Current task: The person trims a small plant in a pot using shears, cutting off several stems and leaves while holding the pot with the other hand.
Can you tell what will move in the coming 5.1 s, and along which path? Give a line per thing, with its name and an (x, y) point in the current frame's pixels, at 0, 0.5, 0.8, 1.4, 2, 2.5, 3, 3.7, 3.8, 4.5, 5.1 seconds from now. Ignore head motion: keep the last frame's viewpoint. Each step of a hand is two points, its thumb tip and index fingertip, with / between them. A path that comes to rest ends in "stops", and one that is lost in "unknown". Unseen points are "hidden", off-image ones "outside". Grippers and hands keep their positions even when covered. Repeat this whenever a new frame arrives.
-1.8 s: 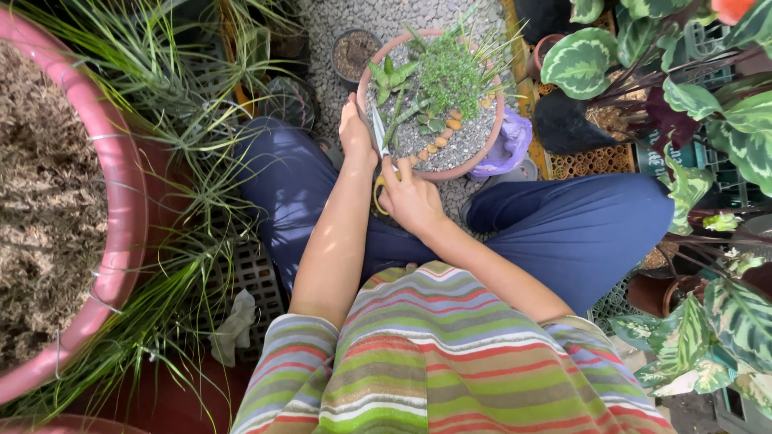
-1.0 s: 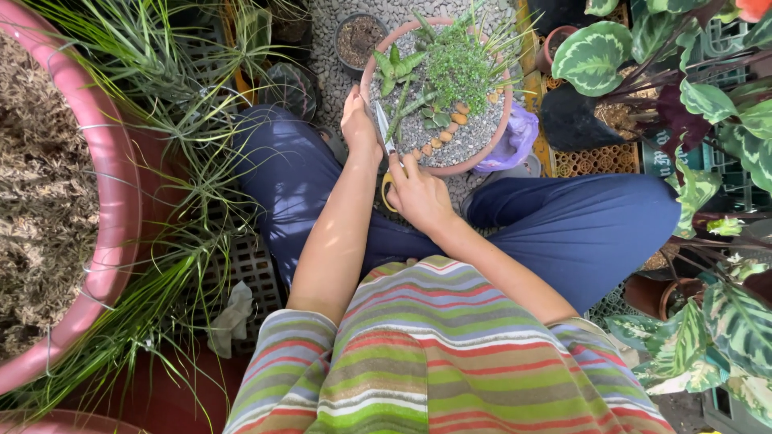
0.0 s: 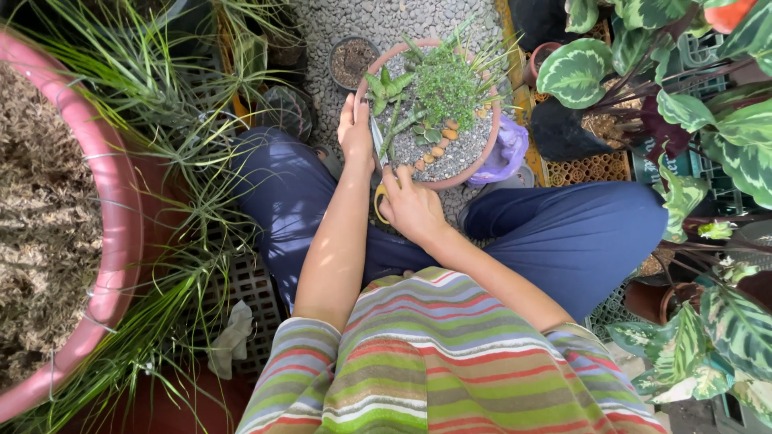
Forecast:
yellow-handled scissors: (382, 166) (411, 182) (420, 181) (423, 180) (419, 183) (422, 182) (423, 177) (417, 182) (414, 185) (411, 189) (408, 188)
left hand: (363, 104)/(350, 96) (366, 107)/(348, 97) (360, 129)/(347, 122) (359, 130)/(331, 127) (365, 134)/(333, 132) (356, 128)/(331, 131) (359, 130)/(329, 128) (360, 129)/(331, 127) (360, 129)/(331, 126) (357, 128)/(329, 126) (337, 134)/(333, 121)
right hand: (388, 195)/(388, 169) (425, 210)/(413, 183) (442, 205)/(424, 180) (445, 209)/(428, 182) (434, 210)/(424, 184) (436, 207)/(426, 181) (436, 202)/(428, 176) (431, 209)/(422, 184) (430, 210)/(421, 187) (427, 214)/(418, 189) (426, 211)/(414, 188)

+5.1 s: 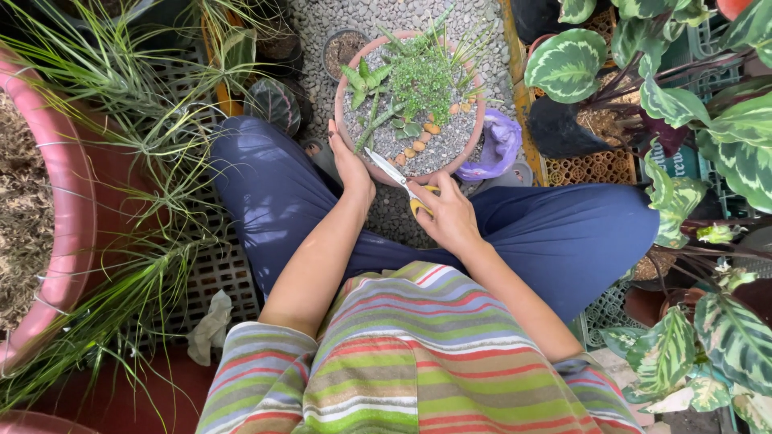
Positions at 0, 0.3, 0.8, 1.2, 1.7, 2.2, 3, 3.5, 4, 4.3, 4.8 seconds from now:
yellow-handled scissors: (405, 186) (404, 185) (404, 182) (417, 180) (409, 165) (411, 160) (407, 159) (411, 154) (406, 154) (405, 151) (409, 147)
left hand: (334, 130)/(332, 116) (336, 130)/(329, 116) (337, 128)/(327, 114) (341, 124)/(326, 117) (348, 119)/(327, 113) (349, 104)/(324, 96) (357, 99)/(348, 80) (366, 85)/(361, 77) (375, 86)/(369, 69) (381, 88)/(370, 70) (374, 88)/(367, 71)
right hand: (422, 209)/(411, 186) (421, 207)/(407, 185) (422, 205)/(408, 181) (432, 206)/(423, 181) (418, 191)/(414, 165) (424, 197)/(416, 162) (408, 187)/(413, 160) (412, 181)/(417, 155) (406, 177)/(409, 149) stops

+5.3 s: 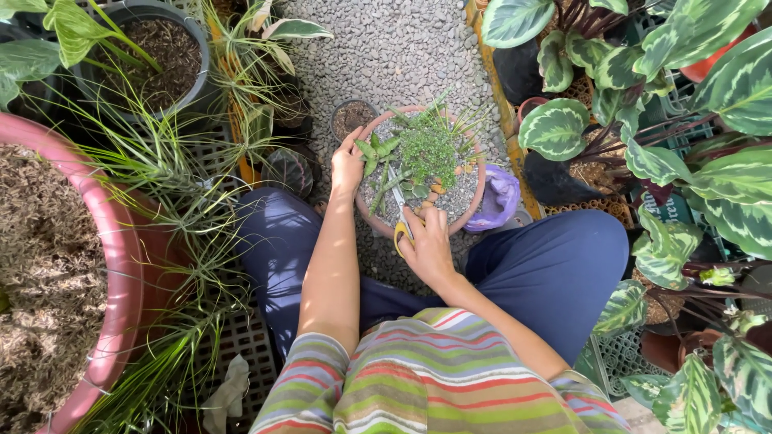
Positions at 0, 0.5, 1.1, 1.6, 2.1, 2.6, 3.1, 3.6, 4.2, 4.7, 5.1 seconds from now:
yellow-handled scissors: (402, 207) (408, 207) (404, 213) (406, 205) (405, 208) (404, 208) (402, 211) (402, 209) (399, 208) (450, 251) (518, 94)
left hand: (369, 144)/(361, 130) (354, 155)/(348, 145) (374, 171)/(343, 149) (377, 168)/(347, 146) (374, 169)/(346, 145) (373, 170)/(345, 145) (369, 169)/(340, 147) (367, 167)/(337, 146) (353, 163)/(340, 152) (342, 163)/(340, 150) (336, 123)/(336, 107)
right hand: (403, 235)/(405, 210) (416, 235)/(414, 210) (412, 234)/(407, 211) (414, 234)/(412, 210) (412, 234)/(411, 209) (409, 235)/(409, 211) (409, 232)/(407, 210) (409, 230)/(409, 207) (403, 233)/(405, 208) (466, 283)/(453, 246) (500, 140)/(515, 82)

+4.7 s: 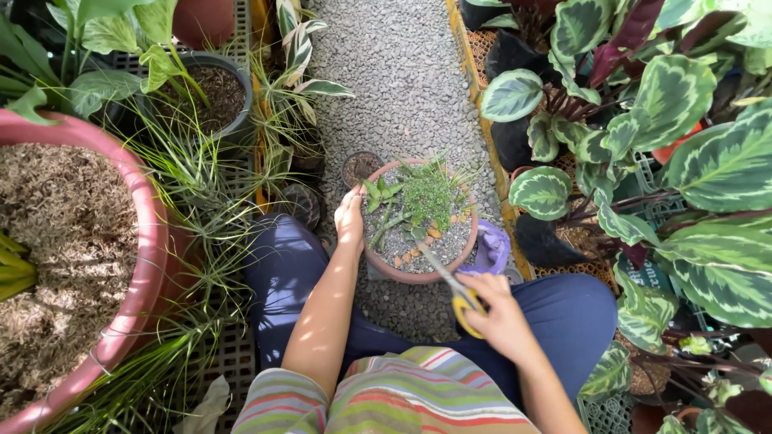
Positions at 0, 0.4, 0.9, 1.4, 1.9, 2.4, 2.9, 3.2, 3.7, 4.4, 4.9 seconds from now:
yellow-handled scissors: (454, 283) (521, 151) (424, 106) (434, 132) (406, 156) (399, 156) (402, 155) (412, 154) (400, 153) (416, 157) (440, 153)
left hand: (361, 198)/(361, 187) (363, 161)/(364, 149) (383, 110)/(391, 100) (338, 141)/(340, 131) (357, 180)/(364, 173) (351, 179)/(363, 173) (356, 176)/(358, 181) (362, 175)/(364, 179) (348, 181)/(352, 184) (370, 197)/(367, 184) (381, 190)/(378, 170)
right hand: (467, 316)/(458, 279) (504, 186)/(519, 141) (450, 121)/(460, 73) (454, 116)/(452, 113) (419, 137)/(416, 133) (412, 137)/(407, 132) (416, 135)/(412, 134) (425, 134)/(423, 132) (416, 134)/(415, 133) (430, 137)/(427, 135) (459, 135)/(458, 136)

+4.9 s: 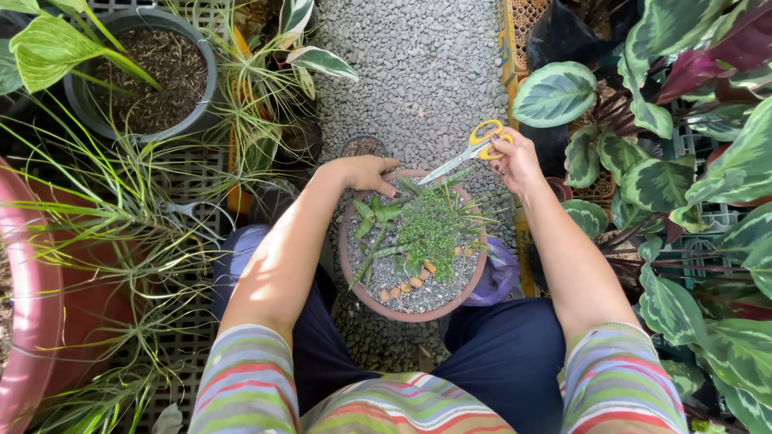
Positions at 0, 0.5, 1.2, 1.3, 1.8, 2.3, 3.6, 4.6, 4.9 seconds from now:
yellow-handled scissors: (468, 153) (470, 154) (464, 150) (462, 151) (461, 158) (451, 154) (442, 140) (457, 147) (446, 154)
left hand: (395, 190)/(395, 162) (401, 193)/(403, 165) (399, 170)/(404, 162) (398, 171)/(405, 167) (401, 175)/(409, 171) (389, 200)/(391, 185) (373, 180)/(385, 175) (402, 168)/(402, 166) (395, 170)/(398, 166)
right hand: (493, 135)/(492, 136) (495, 135)/(492, 133) (488, 133)/(490, 136) (486, 134)/(486, 134) (486, 140)/(486, 138) (475, 134)/(476, 135) (465, 121)/(463, 119) (480, 127)/(476, 125) (466, 133)/(464, 130)

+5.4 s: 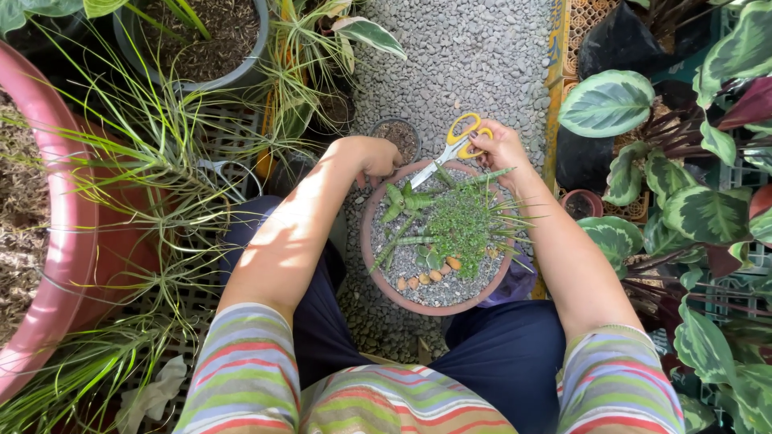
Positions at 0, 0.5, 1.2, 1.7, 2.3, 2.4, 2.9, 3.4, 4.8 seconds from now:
yellow-handled scissors: (446, 156) (440, 152) (452, 148) (522, 97) (465, 107) (466, 101) (467, 106) (481, 112) (423, 59)
left hand: (391, 168)/(397, 167) (386, 194)/(389, 179) (389, 180)/(386, 181) (431, 134)/(425, 95) (454, 94)/(476, 94) (452, 89)/(475, 89) (449, 88)/(474, 89) (460, 92)/(486, 93) (396, 59)/(427, 55)
right hand: (469, 133)/(468, 131) (460, 130)/(459, 128) (476, 128)/(475, 127) (554, 105)/(553, 103) (519, 279)/(504, 279) (481, 272)/(472, 249) (469, 251)/(458, 239) (520, 258)/(499, 248) (439, 179)/(425, 193)

